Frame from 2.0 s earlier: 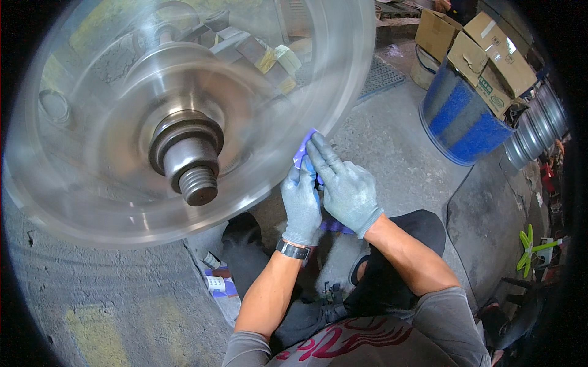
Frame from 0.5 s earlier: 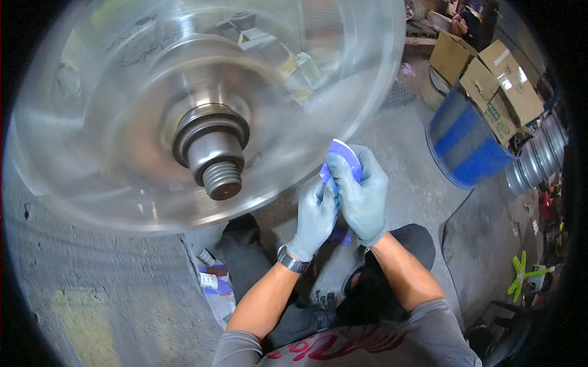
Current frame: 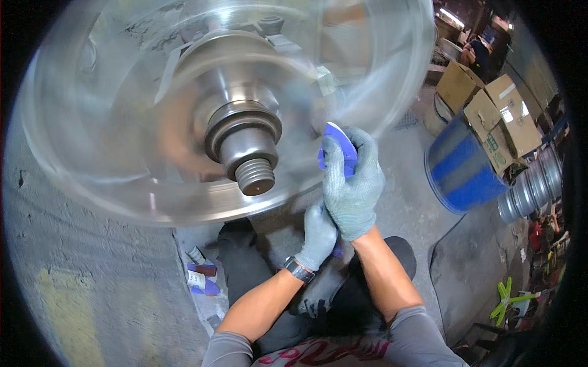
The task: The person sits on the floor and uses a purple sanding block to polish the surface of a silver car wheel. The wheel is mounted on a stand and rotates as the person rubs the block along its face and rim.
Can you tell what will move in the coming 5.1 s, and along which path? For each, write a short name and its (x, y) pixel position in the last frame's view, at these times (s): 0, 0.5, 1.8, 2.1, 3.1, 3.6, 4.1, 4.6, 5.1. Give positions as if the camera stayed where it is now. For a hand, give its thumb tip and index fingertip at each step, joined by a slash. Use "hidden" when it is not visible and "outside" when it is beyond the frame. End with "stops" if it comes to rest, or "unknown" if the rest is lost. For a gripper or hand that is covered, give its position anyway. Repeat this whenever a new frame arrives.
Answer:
purple sanding block: (340, 149) (335, 147) (351, 182) (354, 184) (361, 191) (362, 204) (359, 217) (351, 189) (359, 189)
left hand: (336, 205)/(339, 196) (336, 209)/(337, 203) (345, 198)/(344, 188) (342, 203)/(344, 187) (361, 216)/(354, 177) (360, 218)/(356, 200) (365, 225)/(367, 213) (347, 199)/(354, 204) (349, 200)/(354, 207)
right hand: (331, 143)/(343, 133) (328, 139)/(337, 134) (364, 172)/(355, 164) (370, 183)/(359, 166) (373, 196)/(373, 177) (371, 208)/(370, 184) (368, 201)/(364, 203) (360, 192)/(347, 185) (360, 188)/(353, 179)

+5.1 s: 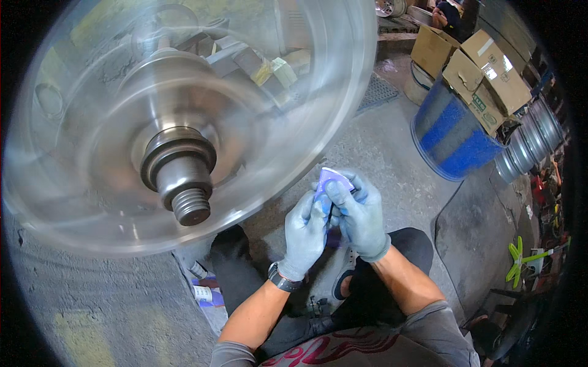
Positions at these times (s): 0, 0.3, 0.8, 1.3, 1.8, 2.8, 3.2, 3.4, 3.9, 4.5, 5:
purple sanding block: (333, 183) (331, 180) (384, 118) (394, 79) (389, 83) (382, 82) (381, 83) (379, 83) (376, 86) (373, 88) (378, 86)
left hand: (323, 197)/(332, 202) (322, 196)/(331, 197) (328, 197)/(332, 187) (329, 198)/(336, 191) (332, 201)/(336, 195) unknown
right hand: (332, 182)/(325, 173) (330, 185)/(323, 172) (378, 119)/(384, 106) (387, 78)/(397, 65) (383, 82)/(391, 71) (377, 82)/(383, 70) (375, 83)/(384, 72) (373, 85)/(382, 74) (369, 86)/(377, 75) (365, 88)/(374, 76) (371, 85)/(378, 74)

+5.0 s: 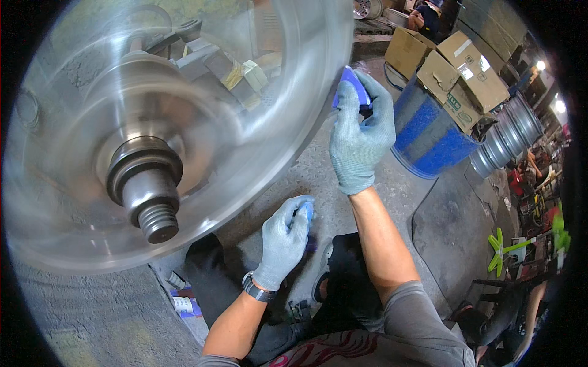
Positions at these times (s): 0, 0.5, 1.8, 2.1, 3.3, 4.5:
purple sanding block: (352, 88) (351, 89) (340, 93) (345, 91) (344, 94) (330, 97)
right hand: (344, 87)/(352, 76) (344, 87)/(352, 75) (332, 93)/(343, 76) (338, 91)/(347, 78) (344, 89)/(358, 75) (323, 96)/(337, 79)

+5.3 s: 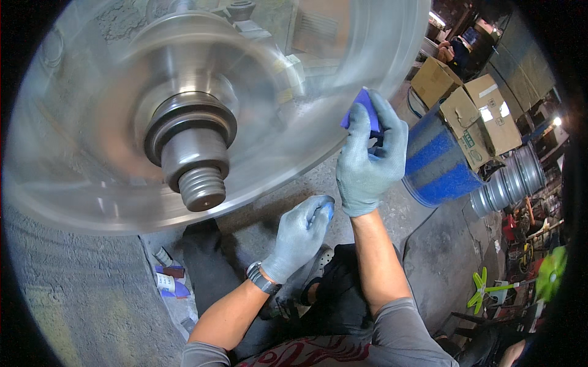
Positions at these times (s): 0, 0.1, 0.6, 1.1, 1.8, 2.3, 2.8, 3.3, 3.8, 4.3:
purple sanding block: (362, 110) (360, 110) (346, 112) (364, 109) (387, 106) (365, 107) (348, 111) (334, 111) (325, 115) (308, 115)
left hand: (328, 210)/(327, 203) (327, 210)/(328, 203) (322, 211)/(322, 207) (324, 210)/(326, 203) (321, 208)/(325, 201) (322, 208)/(324, 201) (321, 209)/(323, 204) (317, 211)/(319, 206) (319, 215)/(318, 211) (317, 219)/(314, 214)
right hand: (357, 109)/(371, 94) (355, 109)/(369, 94) (339, 112)/(352, 94) (358, 107)/(372, 93) (383, 103)/(394, 93) (362, 108)/(372, 92) (343, 112)/(354, 94) (328, 112)/(338, 95) (317, 111)/(324, 93) (304, 120)/(309, 100)

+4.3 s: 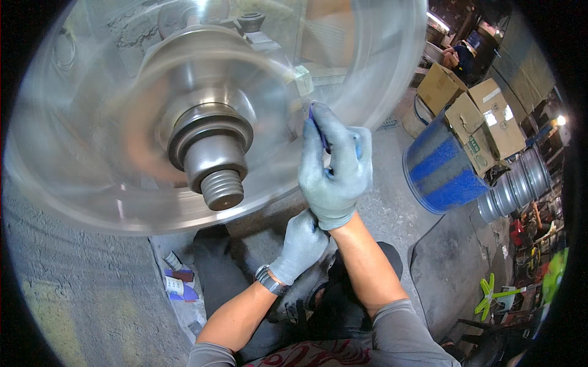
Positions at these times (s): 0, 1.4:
purple sanding block: (317, 124) (298, 128)
right hand: (313, 129)/(318, 109) (297, 131)/(298, 110)

